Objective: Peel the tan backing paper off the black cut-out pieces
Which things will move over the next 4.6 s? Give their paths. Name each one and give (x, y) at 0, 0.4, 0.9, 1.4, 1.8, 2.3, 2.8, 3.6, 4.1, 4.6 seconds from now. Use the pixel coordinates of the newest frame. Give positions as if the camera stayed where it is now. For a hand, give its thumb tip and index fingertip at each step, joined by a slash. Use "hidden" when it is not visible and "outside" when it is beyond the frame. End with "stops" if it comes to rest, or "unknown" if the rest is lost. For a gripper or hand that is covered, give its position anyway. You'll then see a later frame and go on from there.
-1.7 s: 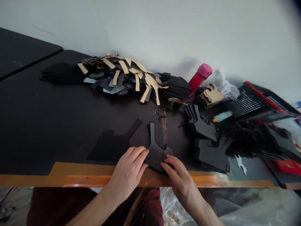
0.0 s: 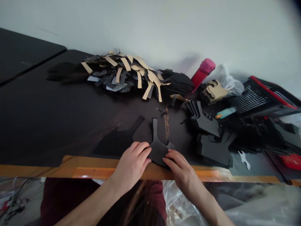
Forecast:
black layered cut-out piece: (159, 151) (160, 152) (162, 154) (164, 153) (164, 153) (164, 154) (162, 157) (160, 160) (156, 156) (158, 167)
left hand: (149, 157)/(152, 150) (149, 154)/(153, 149) (148, 155)/(154, 147) (147, 155)/(158, 136) (153, 143)/(155, 130) (160, 130)/(160, 122) (163, 137)/(163, 134) (157, 151)/(153, 138) (149, 151)/(150, 141) (147, 155)/(153, 150)
right hand: (175, 166)/(161, 161) (178, 166)/(164, 160) (177, 165)/(176, 159) (178, 165)/(180, 151) (177, 164)/(178, 150) (177, 164)/(177, 150) (174, 163)/(171, 151) (164, 146)/(165, 144) (160, 146)/(160, 149) (169, 124)/(163, 130)

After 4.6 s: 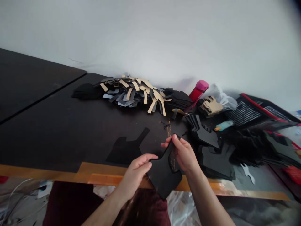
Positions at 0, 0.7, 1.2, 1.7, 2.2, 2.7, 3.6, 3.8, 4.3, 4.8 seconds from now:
black layered cut-out piece: (164, 175) (159, 163) (161, 158) (208, 137) stops
dark grey adhesive cut-out piece: hidden hidden hidden hidden (159, 98) (164, 96) (145, 154) (149, 154) (152, 148) (174, 143)
tan backing paper: hidden hidden hidden hidden (158, 98) hidden hidden hidden hidden (167, 143)
left hand: (155, 162)/(159, 158) (154, 165)/(152, 148) (156, 164)/(153, 149) (119, 155)/(121, 144) (127, 159)/(126, 146) (127, 160)/(126, 147) (142, 165)/(141, 174) (146, 166)/(146, 175) (152, 162)/(151, 166) (150, 150)/(149, 151)
right hand: (173, 134)/(167, 140) (168, 152)/(167, 154) (181, 154)/(177, 157) (215, 133)/(225, 127) (157, 106)/(160, 100) (170, 87)/(168, 89) (148, 170)/(143, 165) (152, 170)/(148, 167) (159, 166)/(151, 163) (182, 146)/(180, 145)

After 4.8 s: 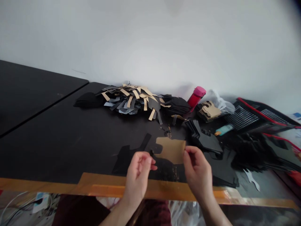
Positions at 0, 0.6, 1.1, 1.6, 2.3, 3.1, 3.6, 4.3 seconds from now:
dark grey adhesive cut-out piece: (176, 151) (181, 151) (245, 143) (220, 164) (133, 177) (132, 159) stops
tan backing paper: (169, 150) (171, 161) (167, 142) (177, 138) stops
left hand: (152, 158)/(152, 159) (162, 156)/(163, 159) (159, 140)/(157, 145) (172, 144)/(166, 137) (120, 176)/(122, 172) (120, 159)/(122, 152) (120, 159)/(124, 155) (121, 158)/(125, 156)
right hand: (184, 153)/(182, 152) (188, 149)/(187, 150) (258, 147)/(263, 147) (223, 165)/(225, 160) (148, 177)/(147, 171) (144, 159)/(142, 158) stops

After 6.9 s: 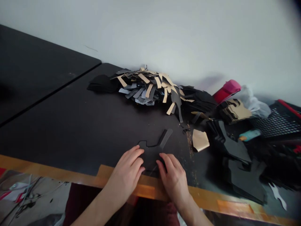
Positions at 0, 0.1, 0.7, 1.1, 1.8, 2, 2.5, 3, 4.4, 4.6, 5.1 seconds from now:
black fabric base piece: (151, 172) (151, 172) (151, 172) (151, 172) (151, 172) (151, 172) (163, 156) (159, 171) (166, 163) (164, 162) (160, 162)
dark grey adhesive cut-out piece: (152, 156) (151, 156) (152, 157) (152, 155) (152, 155) (152, 154) (154, 154) (152, 161) (159, 156) stops
left hand: (140, 165)/(144, 165) (139, 164)/(144, 166) (140, 164)/(147, 161) (144, 165)/(149, 160) (151, 163)/(150, 164) (149, 162)/(154, 157) (150, 161)/(152, 147) (147, 154)/(143, 144) (153, 167)/(144, 144) stops
right hand: (161, 161)/(159, 156) (161, 162)/(159, 156) (166, 166)/(163, 160) (173, 142)/(172, 136) (167, 132)/(167, 132) (167, 133)/(168, 129) (166, 132)/(171, 129) (165, 141)/(160, 140) (182, 163)/(177, 151) (181, 161)/(176, 155) (175, 162)/(174, 158)

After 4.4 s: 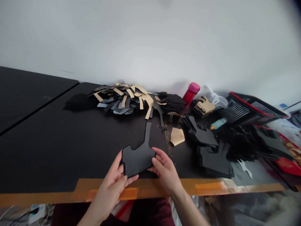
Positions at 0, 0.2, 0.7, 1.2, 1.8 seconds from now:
black fabric base piece: (139, 161) (138, 161) (138, 163) (147, 164) (213, 159)
dark grey adhesive cut-out piece: (139, 159) (138, 159) (138, 161) (147, 162) (213, 157)
left hand: (129, 168)/(122, 150) (128, 168)/(122, 151) (127, 169)/(121, 151) (132, 172)/(125, 154) (124, 170)/(125, 160)
right hand: (153, 157)/(151, 149) (153, 156)/(151, 153) (149, 159)/(151, 156) (157, 160)/(161, 154) (225, 156)/(232, 153)

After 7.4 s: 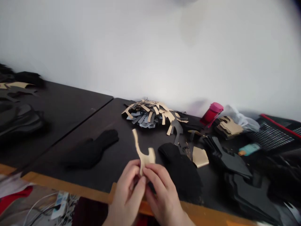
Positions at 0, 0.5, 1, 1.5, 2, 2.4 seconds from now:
dark cut-out piece with tan backing: (146, 160) (147, 177) (146, 185) (143, 186) (147, 183) (147, 179)
left hand: (143, 176)/(147, 172) (142, 186)/(141, 181) (146, 206)/(144, 190) (146, 207)/(149, 194) (143, 202)/(147, 196) (142, 199)/(143, 199)
right hand: (152, 182)/(146, 169) (160, 184)/(165, 175) (153, 207)/(146, 196) (151, 206)/(145, 210) (153, 201)/(148, 204) (151, 199)/(146, 196)

